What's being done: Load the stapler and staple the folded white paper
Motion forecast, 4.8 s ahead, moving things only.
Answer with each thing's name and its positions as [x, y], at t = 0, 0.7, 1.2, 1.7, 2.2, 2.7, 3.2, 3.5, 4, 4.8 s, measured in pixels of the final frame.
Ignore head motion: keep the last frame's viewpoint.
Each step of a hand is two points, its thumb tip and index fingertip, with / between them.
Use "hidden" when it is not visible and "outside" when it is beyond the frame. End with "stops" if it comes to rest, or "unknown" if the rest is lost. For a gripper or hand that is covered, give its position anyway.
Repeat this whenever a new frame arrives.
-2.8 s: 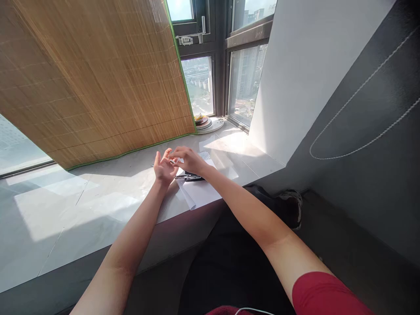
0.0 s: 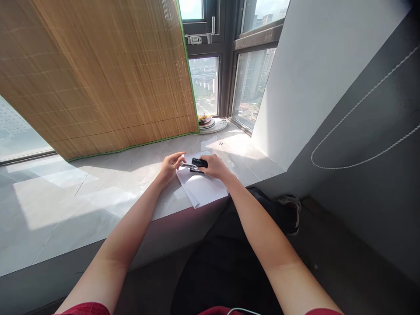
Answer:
black stapler with orange button: [199, 165] [202, 165] [202, 166] [202, 166] [207, 162] [198, 165] [197, 170] [194, 172] stops
left hand: [186, 156]/[187, 155] [191, 165]/[192, 165] [193, 168]/[192, 168] [193, 167]/[192, 167] [191, 166]/[191, 164] [191, 167]/[188, 164] [180, 153]/[181, 157] [179, 160]/[179, 161] stops
right hand: [199, 169]/[199, 166] [201, 168]/[200, 165] [201, 168]/[200, 165] [202, 168]/[199, 163] [206, 165]/[203, 160] [195, 170]/[191, 164] [194, 173]/[192, 169] stops

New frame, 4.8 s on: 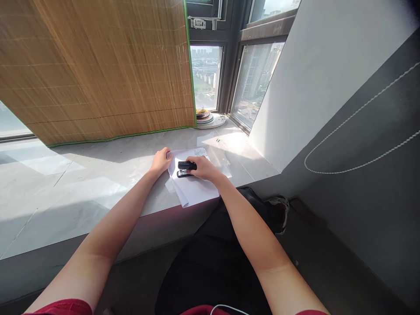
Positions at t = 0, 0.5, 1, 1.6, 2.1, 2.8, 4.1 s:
black stapler with orange button: [188, 168] [218, 153] [215, 155] [210, 157] [208, 157] [208, 158] [211, 155]
folded white paper: [194, 180] [190, 176] [194, 181] [196, 187] stops
left hand: [172, 155]/[172, 155] [169, 152]/[170, 154] [174, 155]/[174, 158] [201, 180]/[206, 168] stops
right hand: [188, 172]/[184, 168] [220, 155]/[214, 148] [215, 158]/[209, 152] [203, 151]/[202, 156] [200, 152]/[201, 156] [199, 154]/[199, 158] [209, 158]/[208, 155]

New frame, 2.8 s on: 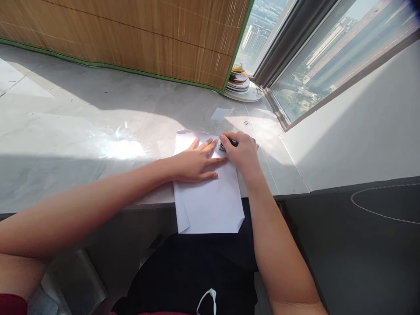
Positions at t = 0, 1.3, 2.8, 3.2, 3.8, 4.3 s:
black stapler with orange button: [230, 144] [234, 141] [194, 150] [193, 150] [124, 161] [124, 161]
folded white paper: [207, 182] [206, 179] [193, 170] [195, 170] [236, 165] [236, 165]
left hand: [217, 177]/[229, 161] [216, 173]/[224, 158] [156, 102]/[153, 103] [158, 101]/[155, 103] stops
right hand: [222, 135]/[219, 141] [232, 144]/[231, 140] [248, 136]/[243, 149] [198, 159]/[186, 135] [270, 148]/[264, 154] [266, 141]/[261, 145]

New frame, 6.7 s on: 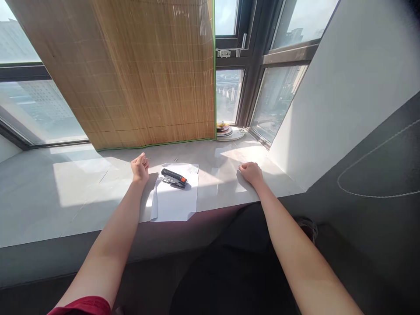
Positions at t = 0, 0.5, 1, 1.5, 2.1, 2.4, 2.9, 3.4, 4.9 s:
black stapler with orange button: [174, 179] [174, 179] [174, 179] [188, 177] [208, 175] [208, 175] [214, 176] [213, 175] [210, 171]
folded white paper: [176, 192] [176, 192] [176, 192] [191, 192] [211, 189] stops
left hand: [145, 153]/[138, 165] [153, 155]/[152, 161] [156, 155]/[147, 165] [161, 163]/[148, 169] [177, 157]/[168, 167] [193, 154]/[192, 165] [198, 162]/[198, 166] [194, 158]/[196, 162] [189, 156]/[192, 157]
right hand: [241, 165]/[245, 172] [239, 169]/[239, 175] [186, 169]/[188, 172] [194, 184]/[195, 179] [212, 180]/[210, 173] [212, 176]/[210, 172] [220, 173]/[214, 169] [222, 171]/[214, 170] [214, 176]/[212, 169]

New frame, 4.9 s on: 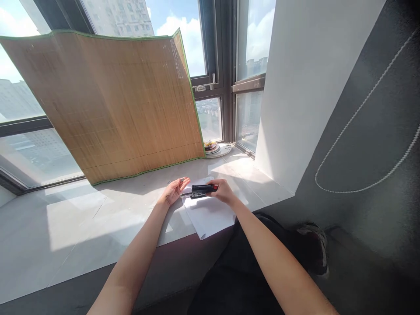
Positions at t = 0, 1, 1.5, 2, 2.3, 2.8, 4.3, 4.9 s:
left hand: [182, 178]/[186, 179] [180, 180]/[180, 176] [171, 188]/[173, 189] [174, 181]/[175, 182] [180, 181]/[181, 182] [191, 188]/[191, 187] [195, 193]/[195, 192] [195, 202]/[195, 190]
right hand: [207, 195]/[205, 188] [200, 176]/[198, 177] [226, 177]/[221, 177] [227, 177]/[222, 175] [203, 196]/[201, 189] [208, 192]/[205, 187] [208, 192]/[205, 188] [199, 199]/[194, 194]

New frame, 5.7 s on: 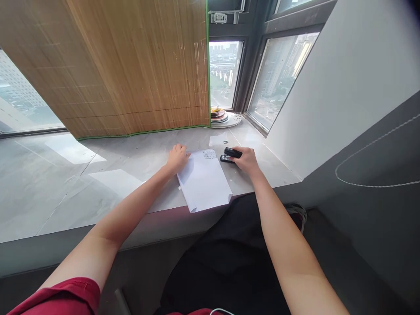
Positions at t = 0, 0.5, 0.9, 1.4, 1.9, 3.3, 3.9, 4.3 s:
black stapler with orange button: [232, 155] [232, 156] [227, 158] [225, 160] [223, 161] [226, 160] [232, 154] [235, 151]
folded white paper: [203, 179] [206, 181] [206, 186] [211, 191] [212, 191] [210, 190] [208, 189] [209, 187]
left hand: [190, 154]/[188, 153] [190, 152]/[192, 155] [196, 157]/[198, 154] [214, 183]/[219, 168] [214, 183]/[219, 168] [214, 183]/[217, 169] [213, 181]/[215, 165] [212, 178]/[212, 162]
right hand: [229, 157]/[228, 151] [228, 156]/[225, 150] [222, 160]/[218, 152] [216, 156]/[209, 152] [214, 157]/[206, 155] [211, 160]/[205, 161] [227, 154]/[222, 144] [229, 152]/[230, 147]

